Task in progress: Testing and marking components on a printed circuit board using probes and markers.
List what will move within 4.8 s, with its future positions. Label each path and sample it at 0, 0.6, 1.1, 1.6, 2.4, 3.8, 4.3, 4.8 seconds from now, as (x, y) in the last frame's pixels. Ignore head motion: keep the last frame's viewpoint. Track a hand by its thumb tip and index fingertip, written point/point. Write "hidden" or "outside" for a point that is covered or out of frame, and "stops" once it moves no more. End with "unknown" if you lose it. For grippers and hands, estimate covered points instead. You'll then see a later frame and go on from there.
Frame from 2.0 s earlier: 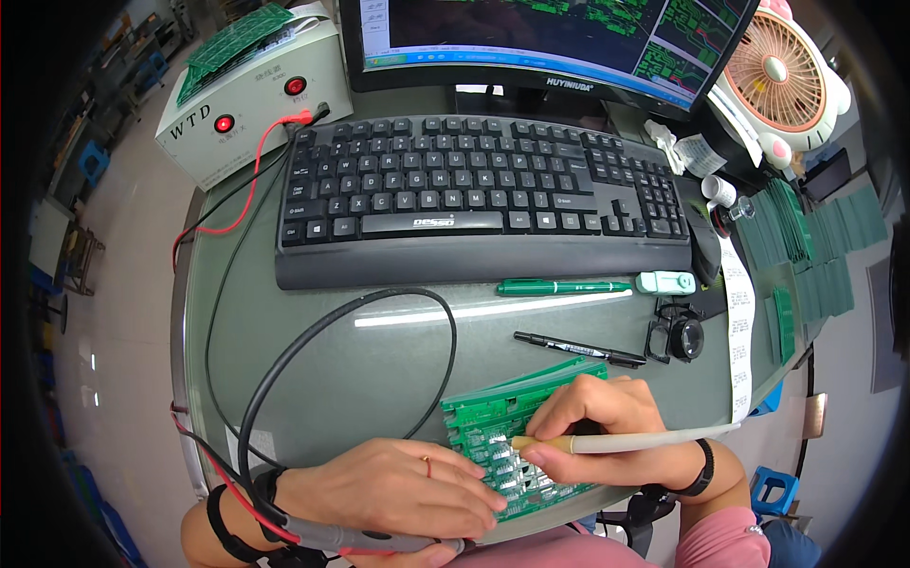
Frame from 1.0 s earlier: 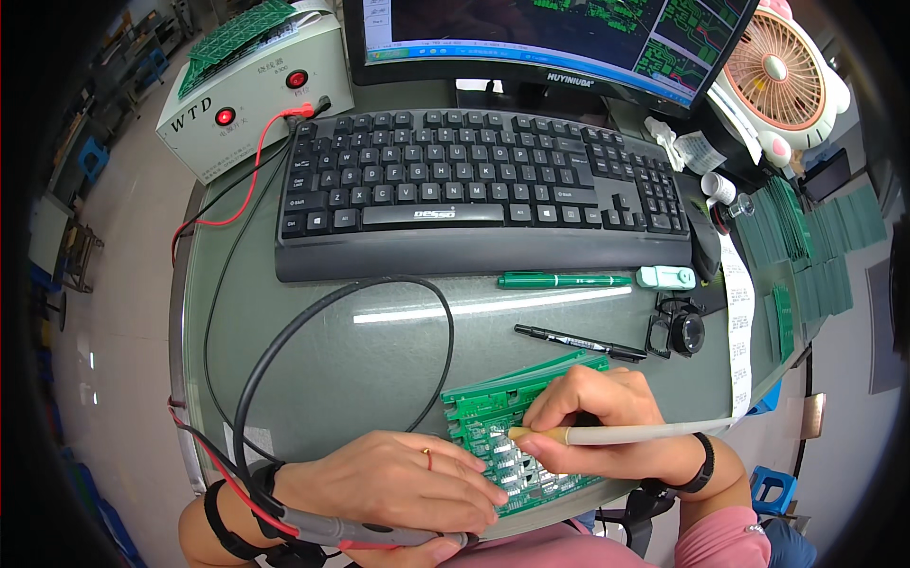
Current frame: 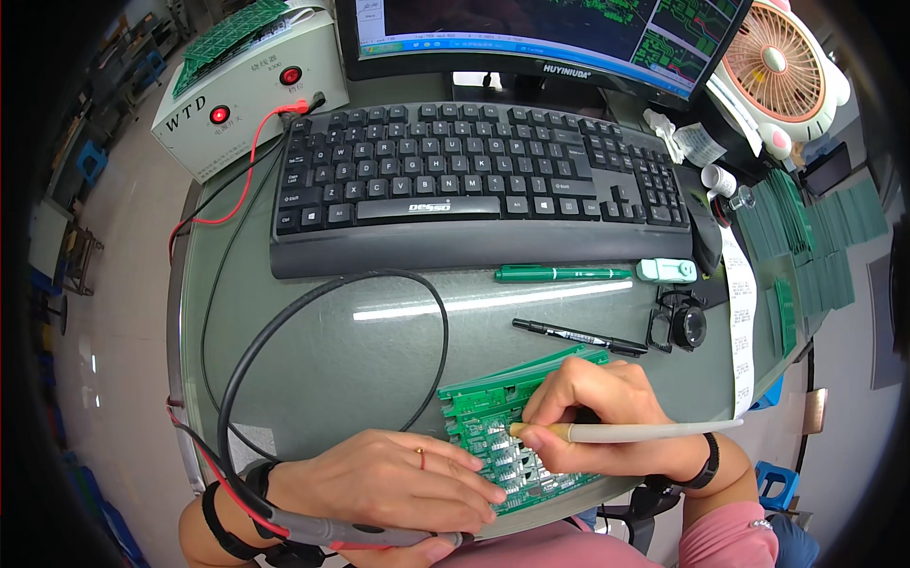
white-handled craft knife: (623, 433) (618, 458) (618, 455) (601, 492) (588, 498) (680, 430) (622, 424) (615, 421)
red test probe: (361, 545) (360, 544) (361, 543) (365, 542) (365, 544) (431, 436) (393, 394) (399, 399)
gray test probe: (370, 534) (371, 534) (373, 531) (376, 530) (376, 534) (574, 399) (588, 368) (594, 366)
green circuit board panel: (526, 443) (526, 443) (527, 443) (532, 440) (530, 439) (545, 452) stops
left hand: (442, 537)/(481, 523) (444, 537)/(481, 522) (450, 542)/(481, 529) (450, 539)/(483, 527) (445, 536)/(482, 525) (507, 437)/(475, 462) (460, 419)/(425, 380) (467, 425)/(431, 385)
right hand: (520, 435)/(558, 423) (519, 438)/(560, 431) (522, 431)/(561, 430) (523, 465)/(549, 458) (520, 459)/(551, 457) (564, 400)/(552, 380) (556, 377)/(578, 358) (548, 382)/(573, 362)

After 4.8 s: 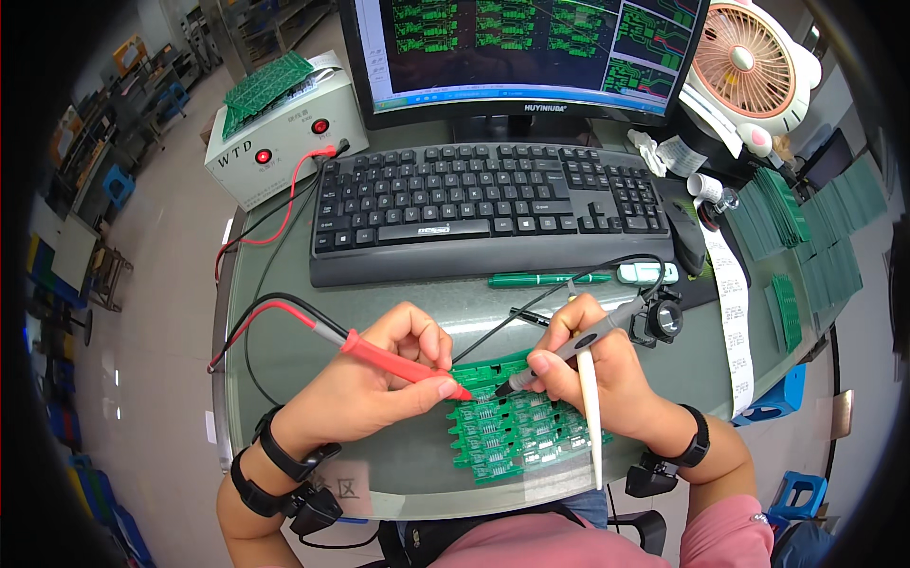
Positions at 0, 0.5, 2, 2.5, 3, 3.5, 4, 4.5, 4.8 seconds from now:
white-handled craft knife: (589, 398) (582, 397) (561, 377) (659, 381) (565, 434) (552, 374) (562, 361) (567, 360) (591, 358)
red test probe: (405, 368) (412, 372) (391, 403) (339, 410) (344, 317) (395, 358) (405, 360) stops
gray test probe: (567, 349) (567, 350) (393, 375) (349, 390) (347, 301) (406, 338) (417, 335) stops
black marker pen: (552, 324) (552, 324) (532, 327) (619, 326) (548, 408) (539, 341) (547, 319) (558, 321) (573, 320)
black marker cap: (522, 314) (522, 314) (462, 356) (425, 362) (430, 343) (434, 327) (438, 315) stops
green circuit board panel: (522, 422) (522, 422) (522, 422) (522, 422) (509, 416) (504, 350) stops
left hand: (457, 390)/(430, 358) (458, 390)/(449, 345) (431, 401)/(473, 441) (363, 398)/(435, 450) (367, 287)/(412, 274) (461, 347)/(430, 380) (467, 351)/(430, 383) stops
right hand: (527, 362)/(550, 348) (518, 364)/(542, 344) (482, 362)/(492, 347) (584, 325)/(583, 318) (533, 472)/(525, 408) (506, 407)/(506, 327) (490, 323)/(513, 311) (508, 316)/(530, 311) (519, 320)/(541, 314)

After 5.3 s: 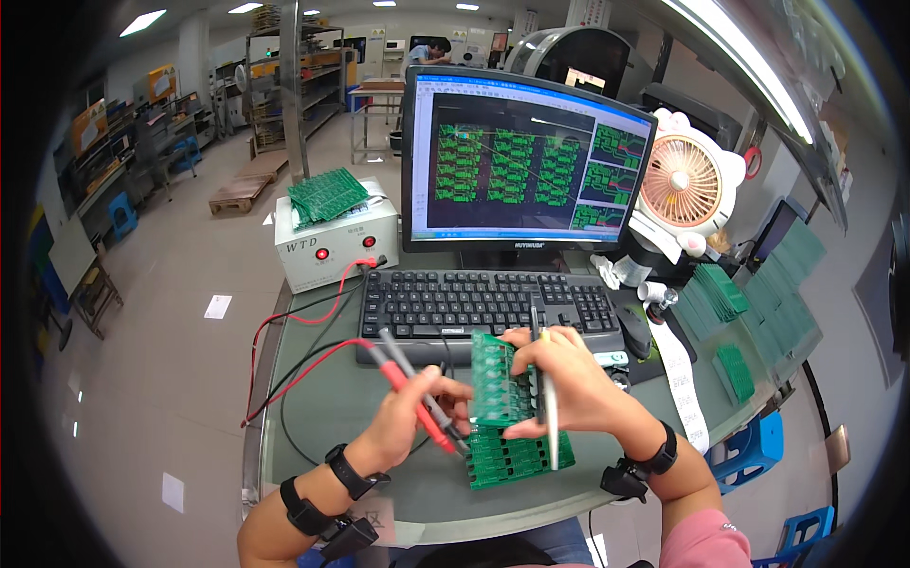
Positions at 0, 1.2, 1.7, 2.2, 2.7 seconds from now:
white-handled craft knife: (550, 398) (586, 427) (590, 428) (584, 434) (616, 411)
red test probe: (417, 406) (444, 448) (444, 452) (443, 453) (434, 451)
gray test probe: (427, 398) (458, 436) (457, 439) (456, 439) (448, 440)
black marker pen: (537, 369) (571, 406) (577, 407) (568, 416) (568, 384)
green circuit board panel: (505, 382) (510, 457) stops
left hand: (437, 371)/(470, 405) (479, 438)/(485, 468) (478, 444)/(481, 471) (476, 444)/(480, 471) (470, 447)/(476, 476)
right hand: (507, 438)/(518, 371) (541, 413)/(554, 411) (545, 415)/(560, 411) (541, 422)/(555, 416) (560, 385)/(559, 383)

